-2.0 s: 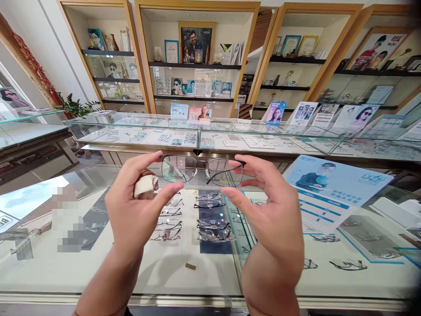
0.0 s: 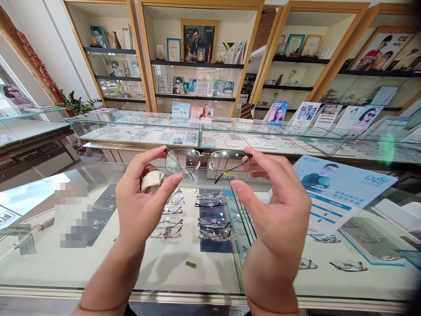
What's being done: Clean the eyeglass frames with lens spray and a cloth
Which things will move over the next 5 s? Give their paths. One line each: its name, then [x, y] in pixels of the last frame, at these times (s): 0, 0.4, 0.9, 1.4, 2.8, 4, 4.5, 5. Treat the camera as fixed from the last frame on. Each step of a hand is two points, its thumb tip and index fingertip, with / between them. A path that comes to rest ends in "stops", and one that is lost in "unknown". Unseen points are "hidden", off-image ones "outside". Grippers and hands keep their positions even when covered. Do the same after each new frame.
cream cleaning cloth: [151, 181] [153, 181] [154, 182] [154, 182] [152, 184] [152, 186] [153, 184] [145, 187]
left hand: [180, 171]/[166, 151] [184, 173]/[168, 150] [185, 173]/[167, 152] [185, 174]/[167, 153] [186, 178]/[166, 162] [186, 177]/[164, 150] [187, 176]/[157, 148] [181, 176]/[154, 149]
right hand: [232, 178]/[242, 149] [232, 180]/[246, 151] [233, 180]/[251, 154] [232, 181]/[252, 155] [235, 183]/[246, 161] [227, 181]/[245, 155] stops

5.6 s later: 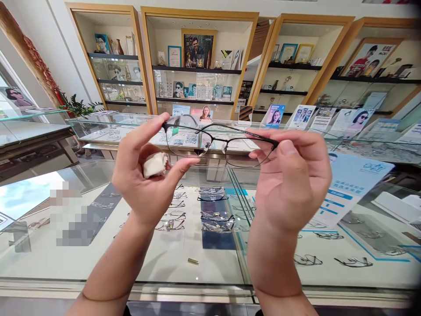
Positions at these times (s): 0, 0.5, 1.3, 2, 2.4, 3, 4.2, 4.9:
dark thin-rimmed eyeglasses: [216, 142] [220, 141] [208, 143] [199, 145] [204, 153] [205, 153] [208, 150] [220, 190]
cream cleaning cloth: [155, 165] [170, 161] [165, 162] [159, 161] [172, 165] [176, 164] [187, 165] [213, 186]
left hand: [195, 152]/[165, 124] [204, 150]/[181, 124] [201, 152]/[169, 125] [194, 147]/[162, 122] [205, 160]/[187, 127] [208, 160]/[191, 126] [206, 158]/[207, 161] [215, 190]/[216, 191]
right hand: [279, 142]/[264, 132] [272, 138]/[273, 136] [258, 140]/[254, 139] [241, 143]/[235, 139] [212, 155]/[209, 160] [212, 154]/[212, 160] [210, 159]/[206, 163] [229, 153]/[262, 173]

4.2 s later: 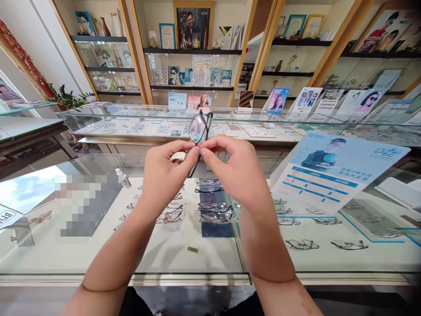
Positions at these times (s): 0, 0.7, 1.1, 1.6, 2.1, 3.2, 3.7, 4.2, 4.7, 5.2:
dark thin-rimmed eyeglasses: [200, 139] [218, 181] [201, 133] [222, 148] [203, 137] hidden hidden [226, 155] [214, 132] [203, 141]
cream cleaning cloth: [178, 157] [211, 178] [184, 158] [177, 174] [172, 158] hidden hidden [201, 163] [185, 161] [172, 154]
left hand: [199, 149]/[200, 152] [213, 181]/[214, 182] [206, 143]/[207, 145] [211, 159]/[216, 167] [205, 145]/[201, 149] unknown
right hand: [202, 150]/[199, 154] [224, 142]/[262, 164] [202, 145]/[211, 157] [218, 138]/[232, 155] [208, 145]/[214, 159] [225, 138]/[247, 166] [215, 140]/[246, 167] [213, 154]/[234, 179] [207, 147]/[210, 156] [207, 149]/[212, 160]

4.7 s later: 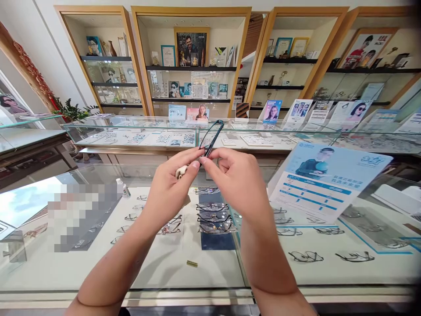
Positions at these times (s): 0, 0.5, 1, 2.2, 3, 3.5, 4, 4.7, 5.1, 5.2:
dark thin-rimmed eyeglasses: [209, 145] [199, 153] [195, 150] [180, 135] [201, 172] [220, 183] [220, 179] [200, 185] [197, 186] [194, 189]
cream cleaning cloth: [182, 171] [167, 165] [169, 164] [161, 165] [103, 270] hidden hidden [84, 258] stops
small white lens spray bottle: [124, 188] [124, 188] [124, 188] [124, 188] [124, 188] [124, 188] [139, 174] [163, 194] [165, 194] [170, 195]
left hand: [200, 161]/[208, 154] [198, 157]/[195, 160] [195, 154]/[192, 160] [184, 148]/[181, 154] [130, 190]/[123, 193] [122, 192]/[110, 187] [149, 172]/[144, 170] [157, 172]/[166, 196] [163, 175]/[171, 195] [170, 178]/[173, 198]
right hand: [203, 158]/[206, 166] [203, 160]/[208, 170] [229, 142]/[226, 145] [201, 158]/[197, 138] [205, 183]/[196, 185] [228, 192]/[223, 191] [224, 186]/[217, 185] [201, 189]/[197, 192] [198, 190]/[195, 193] [194, 193]/[191, 197]

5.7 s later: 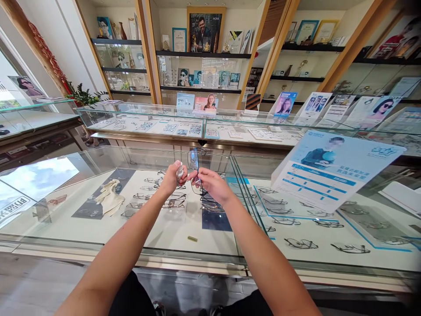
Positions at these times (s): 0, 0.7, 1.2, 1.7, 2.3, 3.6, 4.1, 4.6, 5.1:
dark thin-rimmed eyeglasses: [195, 170] [207, 163] [209, 162] [210, 161] [217, 157] [213, 166] [204, 166] [198, 169] [197, 178]
cream cleaning cloth: [110, 197] [110, 197] [110, 197] [110, 197] [92, 211] [193, 176] [192, 166] [191, 169] [197, 169]
small white lens spray bottle: [180, 173] [142, 154] [135, 160] [130, 164] stops
left hand: [181, 159]/[182, 179] [149, 150]/[145, 154] unknown
right hand: [196, 174]/[192, 178] [209, 164]/[206, 166] [210, 163]/[207, 165] [212, 162]/[208, 164] [220, 157]/[216, 159] [218, 170]/[213, 175] [206, 170]/[202, 175] [200, 174]/[198, 179] [195, 178]/[192, 184]

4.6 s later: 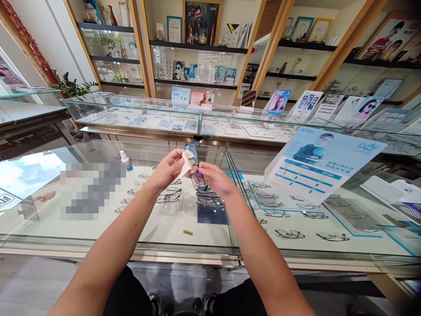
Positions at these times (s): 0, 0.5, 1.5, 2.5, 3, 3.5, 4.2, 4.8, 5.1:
dark thin-rimmed eyeglasses: [194, 163] [194, 172] [195, 172] [196, 170] [196, 169] [213, 157] [196, 160] [198, 159] [200, 158]
cream cleaning cloth: [187, 163] [194, 163] [189, 159] [189, 160] [188, 157] [194, 166] [196, 171] [196, 175] [199, 175]
left hand: [187, 160]/[187, 156] [196, 165]/[192, 170] [182, 154]/[186, 163] [194, 169]/[192, 162] [178, 148]/[184, 155] [186, 156]/[193, 166] [199, 166]/[192, 181] [203, 176]/[198, 177] [207, 185]/[204, 172]
right hand: [197, 169]/[194, 173] [191, 173]/[188, 178] [193, 174]/[190, 184] [193, 171]/[191, 178] [196, 169]/[192, 178] [215, 154]/[207, 160] [198, 161]/[189, 167] [198, 159]/[187, 160] [202, 157]/[192, 159]

